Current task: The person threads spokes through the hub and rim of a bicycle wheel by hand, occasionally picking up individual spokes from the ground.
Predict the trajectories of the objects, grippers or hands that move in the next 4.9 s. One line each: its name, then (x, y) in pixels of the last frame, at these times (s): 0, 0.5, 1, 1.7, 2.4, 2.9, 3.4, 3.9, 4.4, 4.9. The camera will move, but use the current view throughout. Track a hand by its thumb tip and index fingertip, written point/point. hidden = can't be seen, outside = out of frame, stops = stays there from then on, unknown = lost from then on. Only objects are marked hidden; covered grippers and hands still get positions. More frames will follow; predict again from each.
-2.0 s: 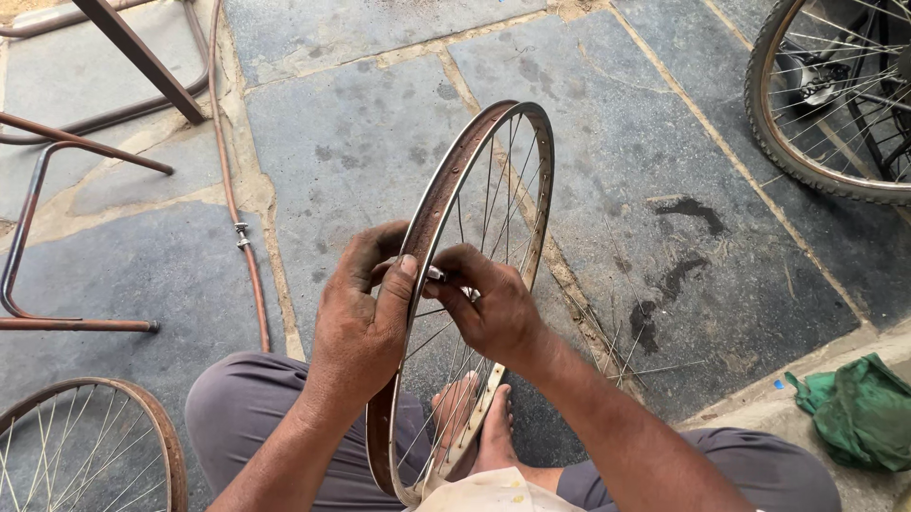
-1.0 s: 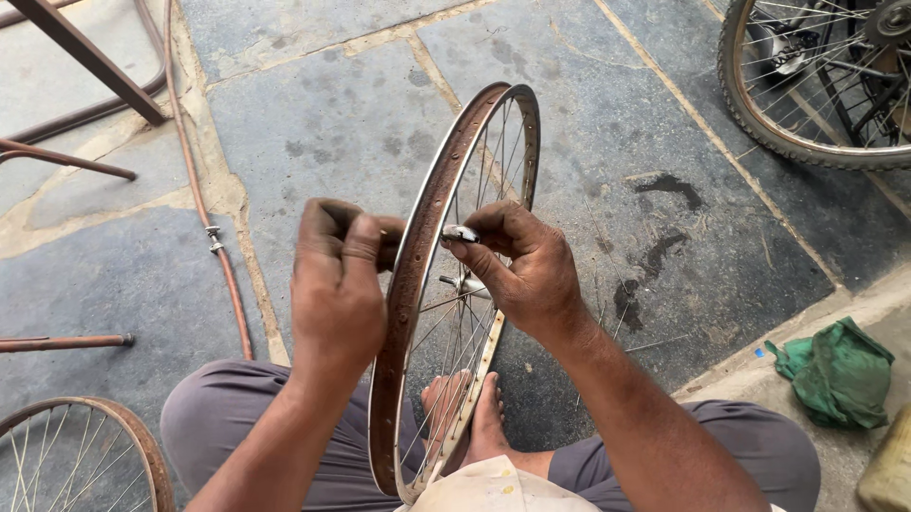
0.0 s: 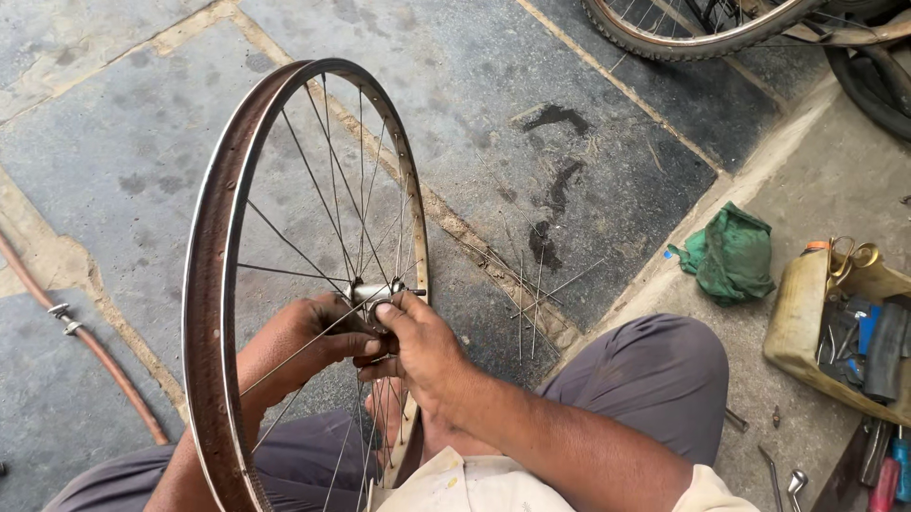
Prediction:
rusty spoked bicycle wheel without tire: (320, 292) (316, 295) (305, 294) (306, 299) (311, 296) (308, 296) (299, 293) (302, 303) (283, 316) (312, 307)
round metal spoke wrench: (379, 314) (496, 274) (452, 245) (401, 303) (409, 291) hidden hidden hidden hidden hidden
thin metal spoke: hidden hidden (278, 237) (275, 306) (335, 298) (332, 285) (499, 224) (519, 285) hidden hidden
left hand: (370, 346)/(367, 342) (323, 290)/(330, 256) (320, 254)/(323, 255) (244, 285)/(269, 288) (300, 270)/(315, 274) (335, 267)/(341, 258) (326, 265)/(337, 262) (211, 292)/(275, 260) (238, 430)/(263, 352) (327, 472)/(295, 401)
right hand: (383, 307)/(375, 311) (486, 264)/(497, 259) (447, 239)/(452, 245) (399, 306)/(392, 287) (410, 294)/(402, 285) (421, 274)/(417, 270) (584, 207)/(572, 213) (516, 233)/(521, 226) (493, 262)/(498, 256) (493, 261)/(499, 256)

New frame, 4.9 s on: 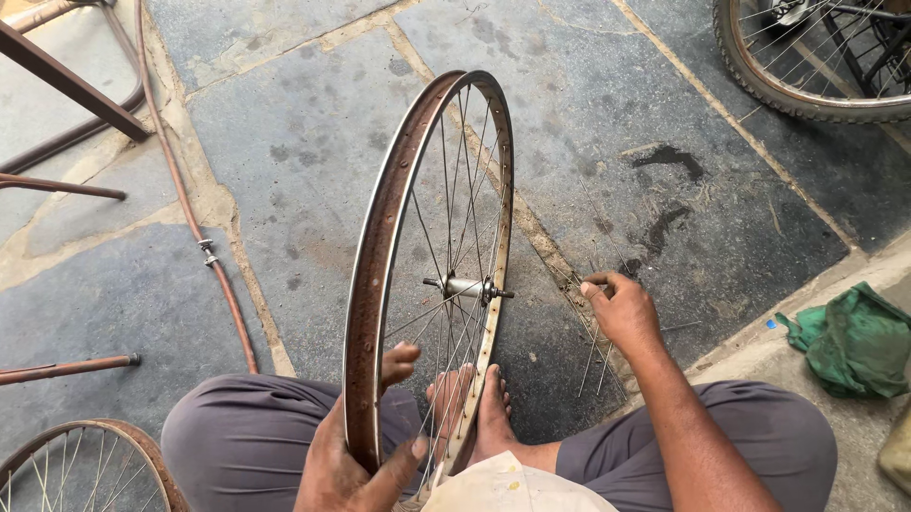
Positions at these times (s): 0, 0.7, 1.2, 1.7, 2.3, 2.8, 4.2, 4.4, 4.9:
round metal spoke wrench: hidden (537, 294) (428, 266) (401, 268) (390, 276) (408, 272) hidden hidden (390, 262)
left hand: (417, 438)/(400, 367) (381, 312)/(394, 257) (347, 262)/(351, 222) (348, 260)/(350, 224) (348, 263)/(361, 226) (360, 263)/(368, 231) (348, 253)/(361, 223) (351, 256)/(362, 225) (357, 231)/(360, 205)
right hand: (584, 288)/(590, 285) (542, 287)/(536, 281) (421, 292)/(433, 270) (407, 285)/(405, 262) (368, 289)/(365, 245) (370, 251)/(402, 252) (390, 235)/(368, 237) (375, 276)/(382, 238) (367, 240)/(390, 245)

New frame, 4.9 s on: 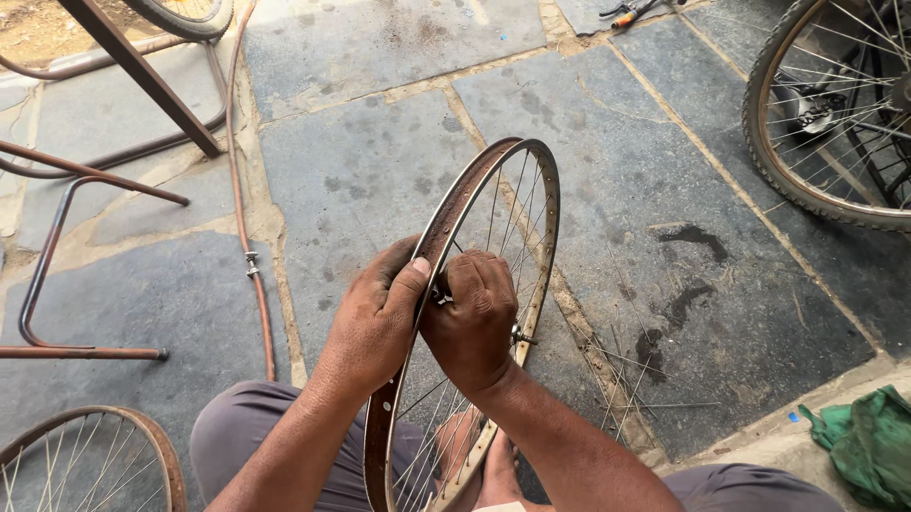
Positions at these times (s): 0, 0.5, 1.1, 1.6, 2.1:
round metal spoke wrench: (441, 294) (463, 266) (446, 356) (436, 307) (454, 319)
left hand: (419, 263)/(420, 241) (403, 319)/(410, 301) (417, 332)/(429, 305) (411, 288)/(421, 273) (403, 386)/(401, 353)
right hand: (423, 272)/(444, 279) (472, 272)/(474, 273) (429, 327)/(419, 330) (419, 316)/(435, 292) (453, 328)/(452, 311)

